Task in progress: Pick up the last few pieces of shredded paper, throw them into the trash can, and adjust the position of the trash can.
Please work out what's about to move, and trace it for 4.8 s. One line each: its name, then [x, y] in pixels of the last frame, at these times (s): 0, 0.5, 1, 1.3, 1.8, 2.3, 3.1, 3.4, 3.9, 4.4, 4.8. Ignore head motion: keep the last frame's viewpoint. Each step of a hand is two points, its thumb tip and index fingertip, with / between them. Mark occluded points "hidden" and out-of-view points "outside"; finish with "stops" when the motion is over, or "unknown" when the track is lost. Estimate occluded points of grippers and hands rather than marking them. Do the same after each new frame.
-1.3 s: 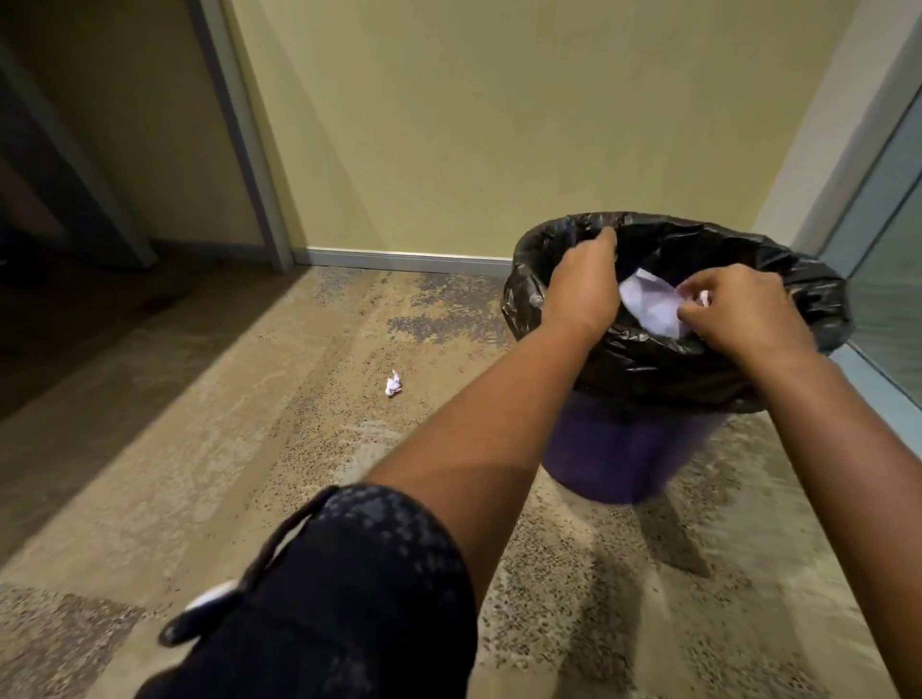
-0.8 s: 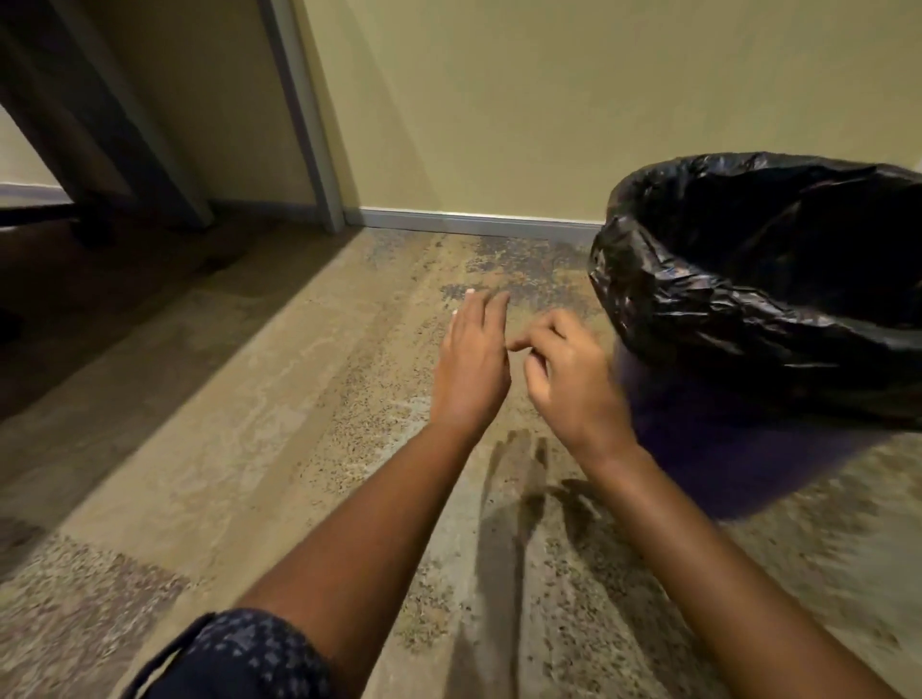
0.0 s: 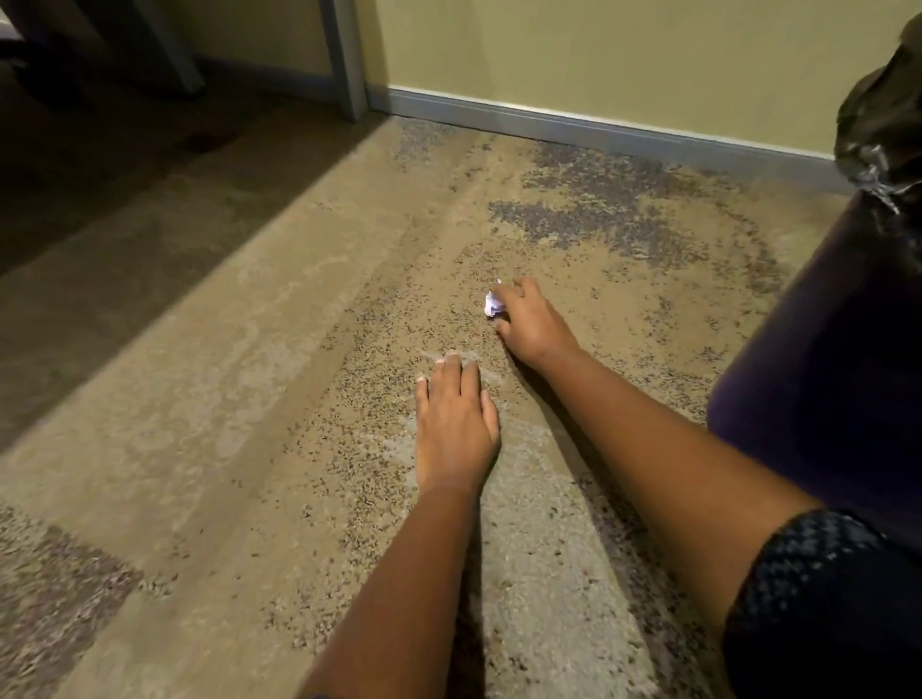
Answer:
purple trash can with black liner: [843, 317] [843, 317] [843, 317] [843, 317] [892, 345] [875, 368] outside outside hidden outside outside
small crumpled white paper scrap: [493, 304] [530, 341] hidden outside outside outside hidden hidden hidden hidden outside
left hand: [483, 387]/[470, 357] [483, 387]/[476, 358] [526, 383]/[510, 367] outside outside outside unknown
right hand: [505, 317]/[493, 284] [521, 335]/[514, 313] unknown

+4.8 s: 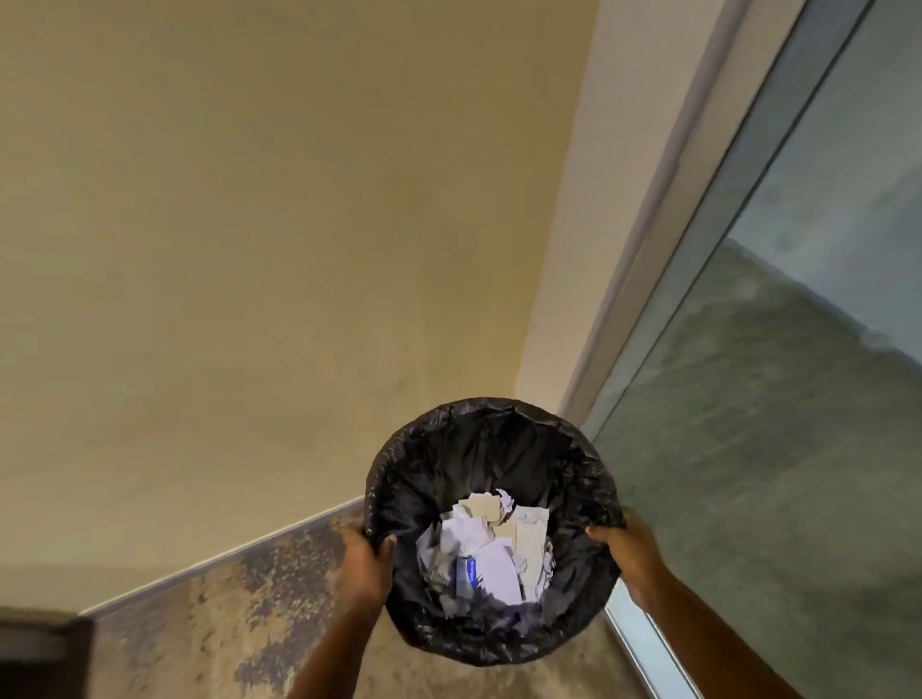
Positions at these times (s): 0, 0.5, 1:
left hand: [388, 537]/[369, 533] [407, 535]/[418, 527] [420, 542]/[415, 540]
right hand: [588, 540]/[591, 519] [550, 533]/[552, 530] [548, 544]/[553, 538]

